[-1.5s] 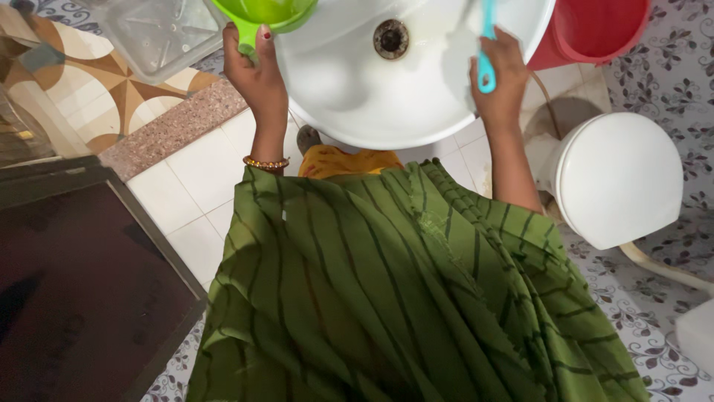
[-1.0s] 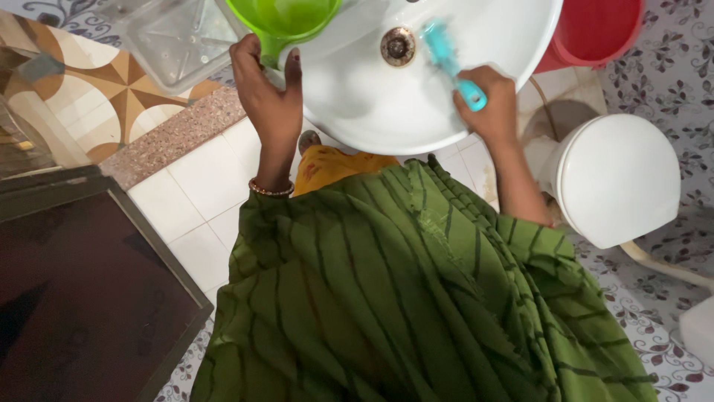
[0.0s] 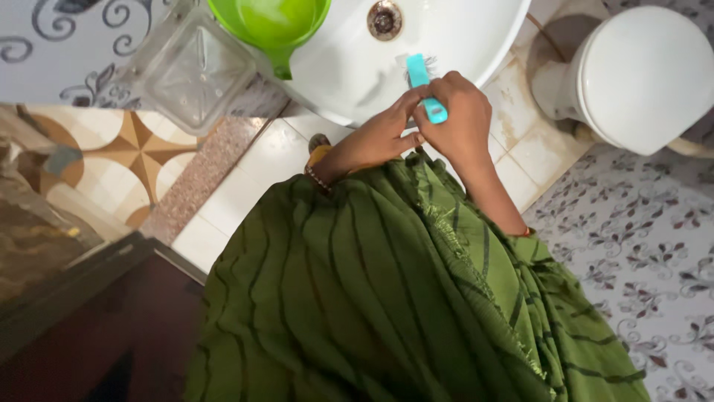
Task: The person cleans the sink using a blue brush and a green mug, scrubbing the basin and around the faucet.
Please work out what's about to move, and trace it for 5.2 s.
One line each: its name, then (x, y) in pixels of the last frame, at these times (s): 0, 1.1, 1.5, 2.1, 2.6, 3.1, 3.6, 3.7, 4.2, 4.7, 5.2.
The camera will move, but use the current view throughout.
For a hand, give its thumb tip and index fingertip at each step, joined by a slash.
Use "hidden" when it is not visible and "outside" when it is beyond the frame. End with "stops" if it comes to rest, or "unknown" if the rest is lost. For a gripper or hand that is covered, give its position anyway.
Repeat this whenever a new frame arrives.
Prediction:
blue scrub brush: (425, 89) (371, 102) (348, 99) (365, 82) (363, 80) (358, 85) (373, 81) (369, 80) (383, 72) (365, 58) (370, 51)
left hand: (425, 139)/(427, 89) (373, 142)/(378, 104) (364, 122)/(349, 98) (372, 128)/(376, 91) (367, 113)/(380, 73) (367, 115)/(380, 95) (377, 113)/(390, 92) (378, 113)/(390, 92) (387, 107)/(394, 87) (375, 93)/(379, 83) (379, 90)/(386, 58)
right hand: (422, 108)/(427, 99) (374, 125)/(377, 108) (356, 112)/(355, 95) (373, 113)/(375, 95) (370, 111)/(372, 95) (372, 118)/(369, 102) (390, 116)/(386, 89) (380, 116)/(382, 90) (394, 106)/(393, 86) (381, 94)/(379, 72) (378, 90)/(378, 72)

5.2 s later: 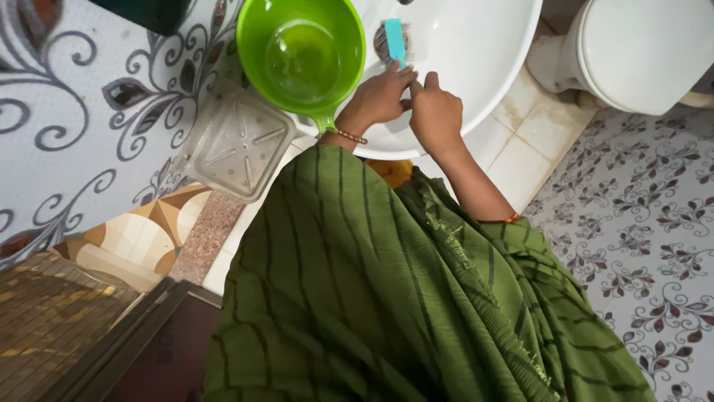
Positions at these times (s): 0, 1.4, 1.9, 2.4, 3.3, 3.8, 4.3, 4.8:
blue scrub brush: (403, 66) (405, 101) (402, 103) (403, 91) (395, 62) (393, 61) (386, 72) (393, 96)
left hand: (413, 102)/(418, 69) (414, 121)/(413, 102) (412, 127)/(411, 105) (401, 117)/(409, 99) (395, 104)/(403, 70) (392, 103)/(399, 76) (401, 99)/(402, 83) (399, 108)/(402, 99)
right hand: (418, 106)/(416, 87) (437, 126)/(424, 112) (430, 135)/(420, 116) (413, 122)/(409, 118) (405, 98)/(403, 76) (406, 100)/(402, 80) (412, 107)/(402, 92) (419, 131)/(404, 115)

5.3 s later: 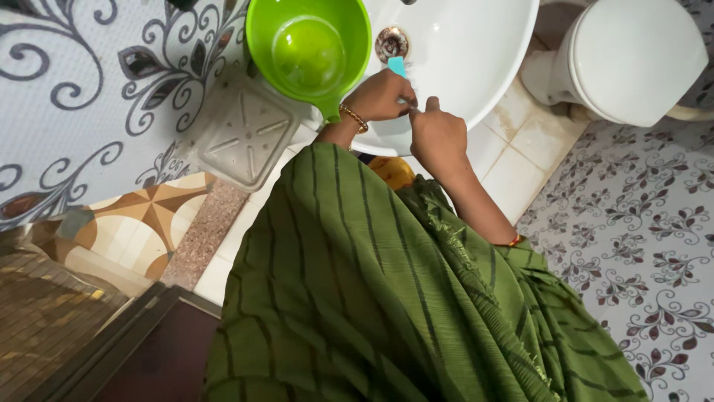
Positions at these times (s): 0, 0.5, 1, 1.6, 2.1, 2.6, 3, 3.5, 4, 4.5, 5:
blue scrub brush: (407, 98) (403, 92) (395, 72) (397, 73) (395, 69) (395, 66) (403, 99) (401, 95) (391, 76) (390, 74) (384, 74)
left hand: (406, 110)/(412, 103) (406, 114)/(410, 99) (396, 96)/(403, 82) (399, 101)/(408, 81) (401, 102)/(406, 86) (397, 99)/(400, 90) (411, 119)/(405, 102) (406, 116)/(403, 100) (400, 106)/(404, 95) (399, 109)/(404, 92) (391, 103)/(393, 88)
right hand: (427, 134)/(416, 114) (422, 132)/(414, 118) (405, 110)/(401, 94) (407, 110)/(406, 89) (403, 101)/(401, 82) (408, 104)/(403, 88) (421, 127)/(415, 115) (414, 123)/(412, 108) (401, 112)/(401, 91) stops

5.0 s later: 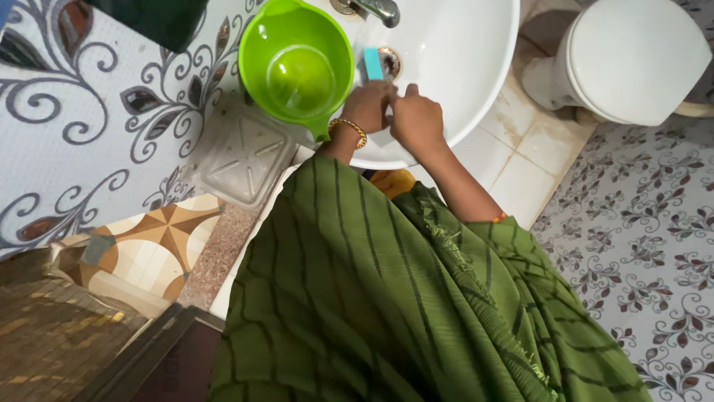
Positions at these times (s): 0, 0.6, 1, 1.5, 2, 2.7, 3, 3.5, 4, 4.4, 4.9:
blue scrub brush: (382, 88) (391, 86) (394, 102) (401, 106) (396, 105) (396, 106) (392, 89) (390, 85) (389, 85) (390, 103) (394, 112)
left hand: (390, 115)/(391, 101) (399, 119)/(398, 95) (400, 132)/(401, 120) (403, 133)/(402, 114) (400, 131)/(396, 119) (402, 129)/(401, 115) (398, 124)/(399, 108) (392, 121)/(397, 101) (390, 118)/(396, 103) (401, 127)/(395, 117) (397, 137)/(400, 123)
right hand: (399, 119)/(396, 102) (404, 115)/(401, 94) (413, 134)/(408, 111) (418, 139)/(411, 128) (412, 132)/(406, 117) (412, 135)/(409, 121) (405, 127)/(402, 111) (395, 119)/(399, 104) (396, 117)/(399, 104) (412, 133)/(402, 112) (408, 148)/(401, 137)

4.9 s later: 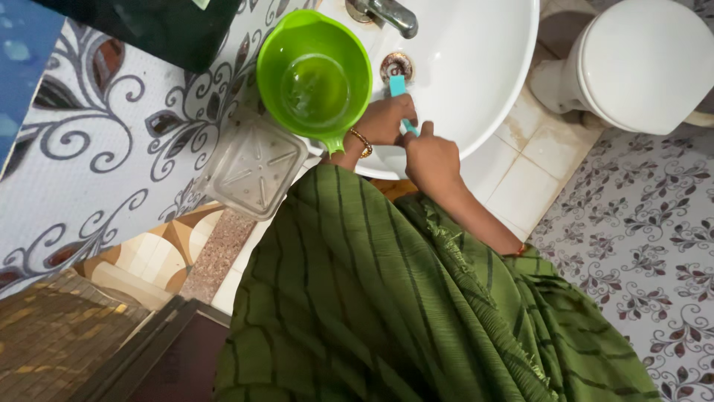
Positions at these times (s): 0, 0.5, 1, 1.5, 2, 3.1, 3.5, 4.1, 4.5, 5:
blue scrub brush: (405, 116) (403, 112) (402, 109) (403, 98) (405, 97) (409, 93) (410, 93) (409, 101) (414, 115) (421, 114)
left hand: (406, 141)/(410, 127) (408, 131)/(407, 122) (408, 131)/(410, 117) (407, 133)/(413, 108) (410, 134)/(419, 106) (407, 136)/(417, 103) (410, 134)/(418, 102) (411, 149)/(415, 113) (415, 144)/(419, 123) (417, 146)/(426, 123)
right hand: (418, 153)/(411, 142) (419, 137)/(414, 122) (419, 143)/(412, 127) (424, 133)/(414, 113) (426, 133)/(420, 117) (428, 131)/(417, 110) (434, 130)/(425, 117) (430, 141)/(422, 113) (443, 151)/(434, 140) (442, 147)/(435, 137)

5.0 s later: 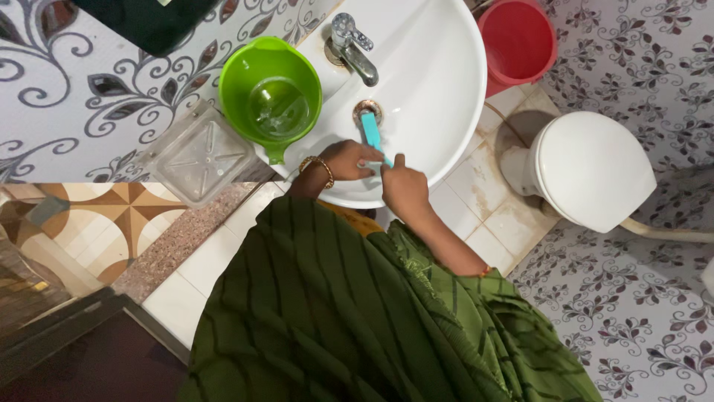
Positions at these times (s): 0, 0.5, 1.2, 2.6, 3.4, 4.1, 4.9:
blue scrub brush: (378, 147) (373, 136) (363, 147) (349, 130) (359, 156) (358, 155) (353, 132)
left hand: (372, 175)/(383, 157) (366, 172)/(377, 151) (363, 175)/(373, 161) (348, 167)/(358, 142) (356, 179)/(364, 167) (355, 168)/(358, 162) (349, 168)/(360, 146)
right hand: (392, 180)/(388, 170) (383, 172)/(379, 155) (373, 180)/(372, 158) (350, 168)/(354, 150) (361, 189)/(360, 176) (363, 187)/(361, 172) (354, 167)/(356, 146)

